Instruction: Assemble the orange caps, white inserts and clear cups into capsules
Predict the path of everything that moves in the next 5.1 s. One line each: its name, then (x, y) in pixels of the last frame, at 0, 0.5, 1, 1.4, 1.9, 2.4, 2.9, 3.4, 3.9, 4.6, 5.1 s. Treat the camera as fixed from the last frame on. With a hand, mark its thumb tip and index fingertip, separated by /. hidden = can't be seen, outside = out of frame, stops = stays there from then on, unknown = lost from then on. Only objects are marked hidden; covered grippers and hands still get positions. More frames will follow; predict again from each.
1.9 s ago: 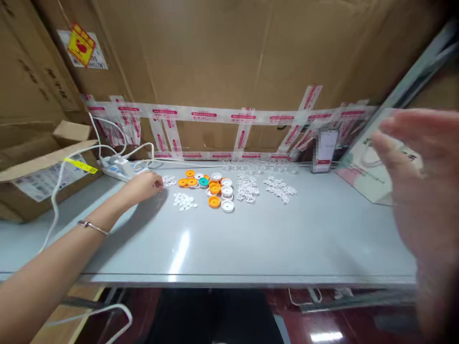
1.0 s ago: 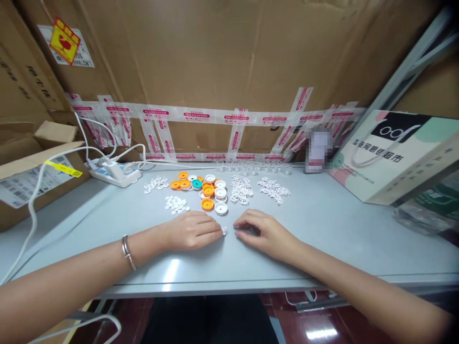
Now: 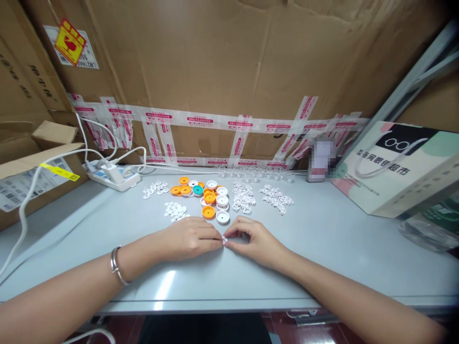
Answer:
orange round cap: (176, 190) (176, 190) (176, 190) (173, 190) (204, 209) (227, 237) (227, 238) stops
left hand: (217, 245)/(223, 247) (219, 246)/(223, 245) (144, 203)/(145, 206) (175, 193)/(175, 193) (194, 208)/(203, 214) (218, 237)/(222, 239) (218, 238)/(221, 242) (151, 190)/(152, 192) (146, 201)/(147, 202) (148, 201)/(148, 204) (152, 199)/(149, 201)
right hand: (227, 243)/(224, 240) (228, 242)/(226, 239) (238, 224)/(235, 232) (238, 225)/(234, 231) (243, 223)/(238, 228) (231, 248)/(226, 230) (230, 245)/(225, 235) (229, 248)/(224, 232) (229, 248)/(225, 230) (229, 246)/(226, 231) (230, 244)/(225, 231)

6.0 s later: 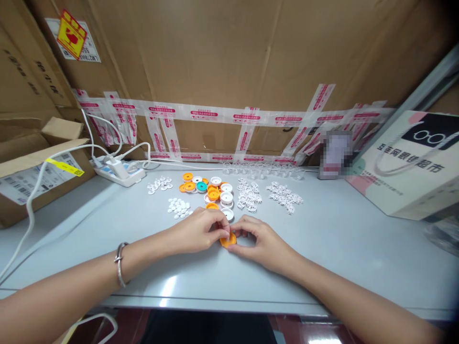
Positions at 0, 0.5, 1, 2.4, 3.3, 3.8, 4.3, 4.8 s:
left hand: (227, 232)/(228, 237) (211, 233)/(224, 235) (203, 241)/(228, 238) (213, 248)/(230, 236) (214, 248)/(229, 238) (212, 248)/(226, 240) (211, 248)/(225, 240) (177, 198)/(184, 199)

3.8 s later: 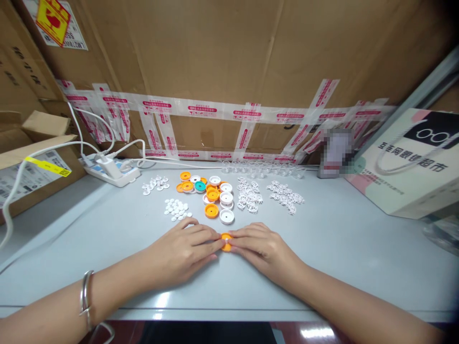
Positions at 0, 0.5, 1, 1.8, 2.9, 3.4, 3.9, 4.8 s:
small flat white disc: hidden hidden hidden (170, 210) (220, 241) stops
left hand: (214, 255)/(228, 246) (212, 256)/(227, 246) (175, 201)/(182, 201) (167, 211)/(166, 214) (214, 243)/(221, 245) (215, 245)/(221, 248) (211, 247)/(222, 247) (162, 199)/(169, 198)
right hand: (233, 250)/(224, 248) (233, 250)/(223, 247) (234, 250)/(226, 241) (232, 251)/(225, 236) (229, 253)/(222, 239) stops

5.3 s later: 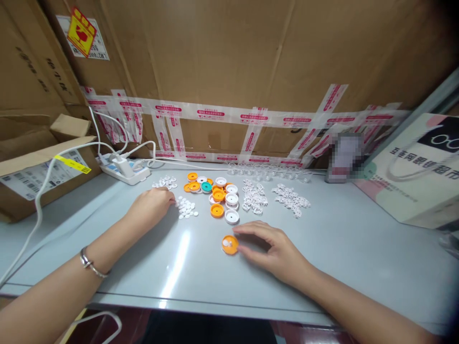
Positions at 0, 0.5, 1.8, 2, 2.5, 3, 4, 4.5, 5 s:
small flat white disc: hidden (176, 198) (241, 225) (240, 227) (235, 238) (232, 238) (232, 240) (231, 239) (229, 245)
left hand: (171, 199)/(171, 204) (167, 198)/(170, 203) (234, 228)/(240, 228) (235, 230)/(241, 230) (212, 242)/(228, 238) (210, 243)/(229, 240) (211, 243)/(226, 242) (212, 241)/(229, 237) (214, 244)/(220, 248)
right hand: (241, 248)/(233, 233) (246, 234)/(238, 227) (247, 230)/(243, 221) (247, 232)/(237, 227) (243, 242)/(234, 241) (242, 242)/(233, 239) (241, 247)/(229, 244) (247, 228)/(239, 226) (236, 221)/(231, 221)

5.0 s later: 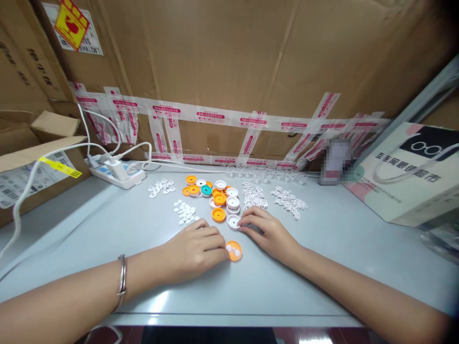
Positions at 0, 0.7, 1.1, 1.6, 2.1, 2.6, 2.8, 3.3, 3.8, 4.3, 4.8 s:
orange round cap: (234, 250) (230, 236) (230, 238) (230, 238) (234, 239) (234, 242) (235, 243) (234, 243) (235, 241) (237, 242) hidden
small flat white disc: (237, 253) (234, 236) hidden hidden hidden hidden hidden hidden hidden hidden hidden
white round cap: (235, 222) (241, 215) (237, 227) (230, 224) (232, 228) (233, 233) (234, 233) (235, 235) stops
left hand: (222, 252)/(228, 256) (224, 238)/(227, 240) (227, 221)/(235, 222) (225, 225)/(226, 225) (226, 231)/(227, 234) (224, 231)/(231, 239) (227, 233)/(233, 239) (227, 235)/(237, 241) (227, 233)/(235, 243) (232, 241)/(244, 242) (236, 245)/(245, 240)
right hand: (242, 227)/(236, 227) (248, 214)/(247, 215) (245, 225)/(243, 226) (233, 258)/(237, 223) (235, 247)/(241, 222) (236, 248)/(240, 222) (235, 248)/(240, 224) (234, 248)/(240, 222) (237, 245)/(240, 220) (241, 245)/(242, 224) (240, 245)/(244, 225)

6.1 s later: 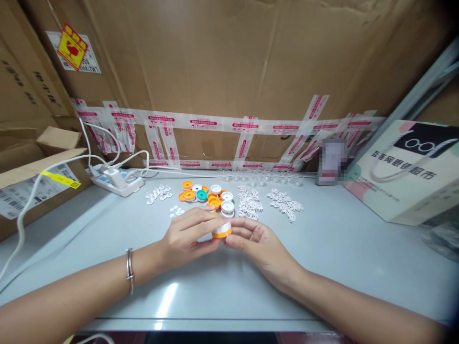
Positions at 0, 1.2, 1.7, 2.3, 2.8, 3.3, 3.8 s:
orange round cap: (222, 233) (230, 223) (231, 223) (228, 229) hidden hidden hidden
white round cap: (222, 227) (226, 217) (225, 219) (222, 226) (216, 239) (223, 236) (225, 240)
left hand: (220, 235)/(230, 226) (224, 227)/(231, 205) (227, 229)/(228, 213) (226, 238)/(226, 224) (217, 246)/(225, 241) (225, 250)/(232, 224) (225, 240)/(227, 213)
right hand: (226, 239)/(224, 225) (237, 219)/(229, 216) (236, 221)/(229, 221) (232, 226)/(225, 225) (241, 226)/(235, 218) (271, 204)/(269, 202) (272, 191)/(272, 191)

